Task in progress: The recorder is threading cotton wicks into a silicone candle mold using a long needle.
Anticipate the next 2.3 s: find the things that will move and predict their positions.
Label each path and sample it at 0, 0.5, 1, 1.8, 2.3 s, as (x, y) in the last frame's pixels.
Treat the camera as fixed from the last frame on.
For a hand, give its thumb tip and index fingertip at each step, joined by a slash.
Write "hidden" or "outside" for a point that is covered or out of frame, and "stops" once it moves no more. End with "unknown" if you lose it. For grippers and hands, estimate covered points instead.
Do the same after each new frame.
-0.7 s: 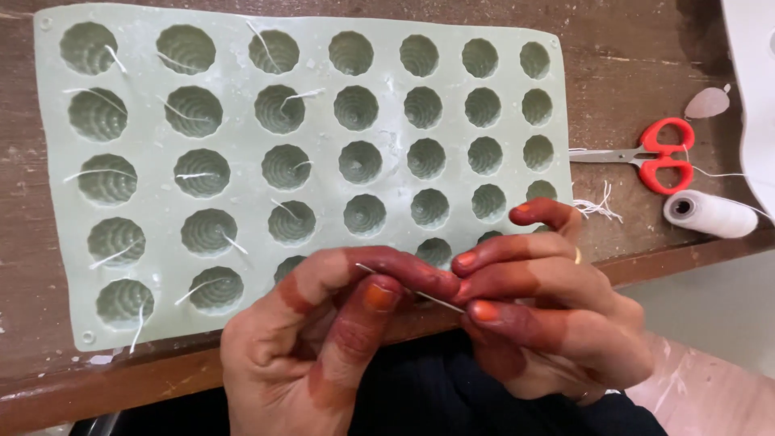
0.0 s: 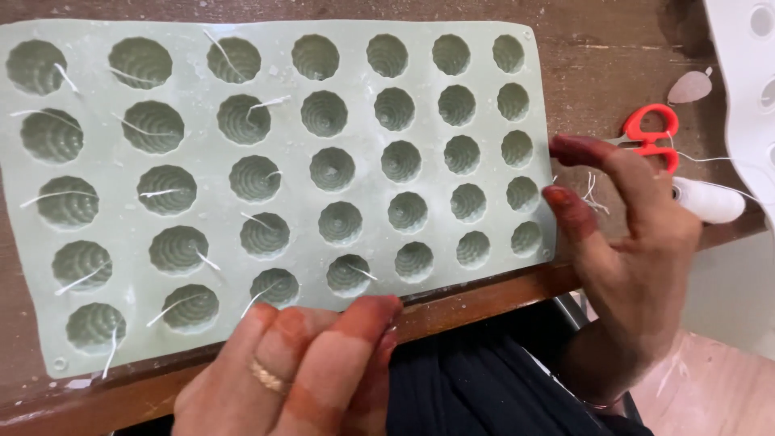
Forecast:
pale green silicone candle mold: (291, 182) (306, 168) (272, 170) stops
bunch of short white cotton wicks: (591, 199) (591, 199) (591, 199) (591, 199) (585, 170)
left hand: (348, 312)/(357, 301) (71, 251)/(46, 252) unknown
right hand: (557, 180)/(578, 146) (531, 187)/(576, 124) (565, 158)/(607, 105) (576, 189)/(578, 164) (584, 188)/(598, 166)

